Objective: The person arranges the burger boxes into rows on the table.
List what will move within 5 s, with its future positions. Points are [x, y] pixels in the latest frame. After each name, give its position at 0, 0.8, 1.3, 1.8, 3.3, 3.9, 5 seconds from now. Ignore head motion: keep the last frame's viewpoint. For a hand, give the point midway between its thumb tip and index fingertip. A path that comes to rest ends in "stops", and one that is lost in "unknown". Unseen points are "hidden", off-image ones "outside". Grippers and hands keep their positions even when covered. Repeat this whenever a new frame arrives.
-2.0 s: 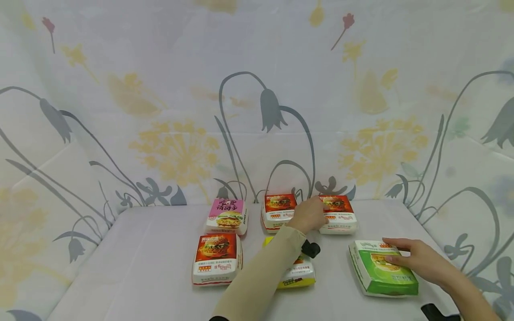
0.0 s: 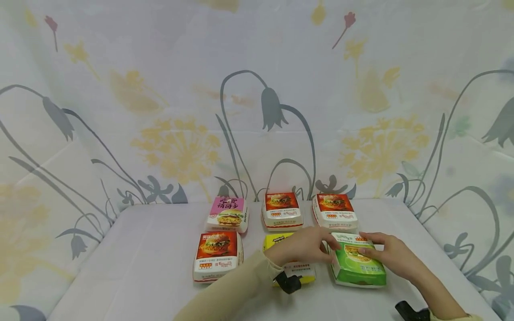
left hand: [339, 255] [340, 256] [341, 253] [339, 251] [337, 252] [334, 246] [343, 254]
right hand: [359, 240] [364, 242] [368, 247] [373, 250] [370, 259] [366, 270] [365, 265]

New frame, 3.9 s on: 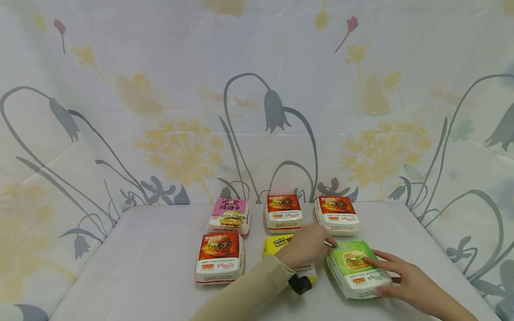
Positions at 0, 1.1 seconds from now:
left hand: [336, 248] [345, 257]

